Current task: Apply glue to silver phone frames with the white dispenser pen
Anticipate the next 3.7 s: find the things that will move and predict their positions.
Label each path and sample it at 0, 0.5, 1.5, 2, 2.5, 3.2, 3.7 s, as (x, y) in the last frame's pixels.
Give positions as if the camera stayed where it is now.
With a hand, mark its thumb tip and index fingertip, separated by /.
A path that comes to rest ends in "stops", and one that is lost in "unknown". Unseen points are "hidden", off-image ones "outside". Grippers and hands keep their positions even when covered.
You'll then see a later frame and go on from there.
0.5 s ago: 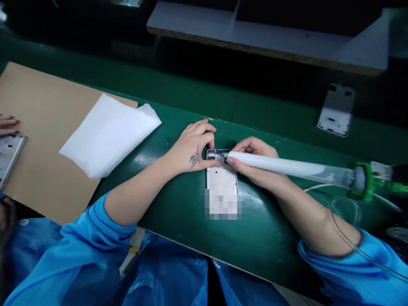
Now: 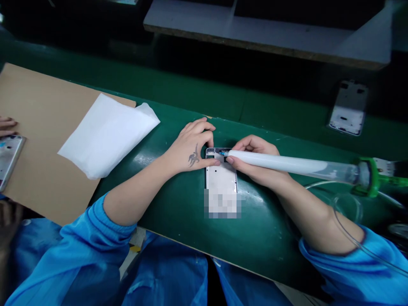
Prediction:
white glue dispenser pen: (298, 167) (305, 164) (305, 162) (305, 162) (298, 162) (321, 161) hidden
left hand: (221, 167)/(209, 150) (221, 166)/(210, 149) (221, 166)/(210, 149) (221, 166)/(211, 149) (222, 166)/(211, 150) (221, 166)/(211, 149) (195, 120)/(191, 114)
right hand: (225, 159)/(235, 153) (226, 157)/(238, 152) (227, 155)/(240, 152) (226, 153)/(239, 150) (224, 154)/(234, 149) (239, 146)/(248, 147) unknown

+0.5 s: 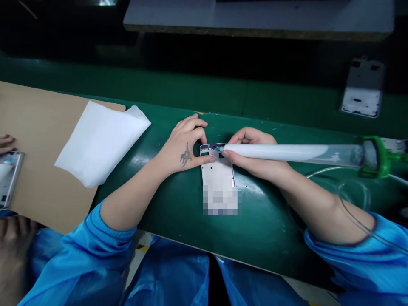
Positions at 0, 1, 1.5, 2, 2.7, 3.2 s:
white glue dispenser pen: (301, 154) (301, 152) (300, 152) (294, 152) (317, 149) hidden
left hand: (216, 163)/(204, 147) (215, 163)/(204, 146) (215, 163)/(204, 147) (217, 163)/(205, 147) (216, 163)/(205, 147) (185, 119)/(181, 113)
right hand: (219, 153)/(231, 147) (221, 151)/(233, 147) (219, 150)/(232, 145) (217, 151)/(228, 144) (231, 141)/(242, 141) unknown

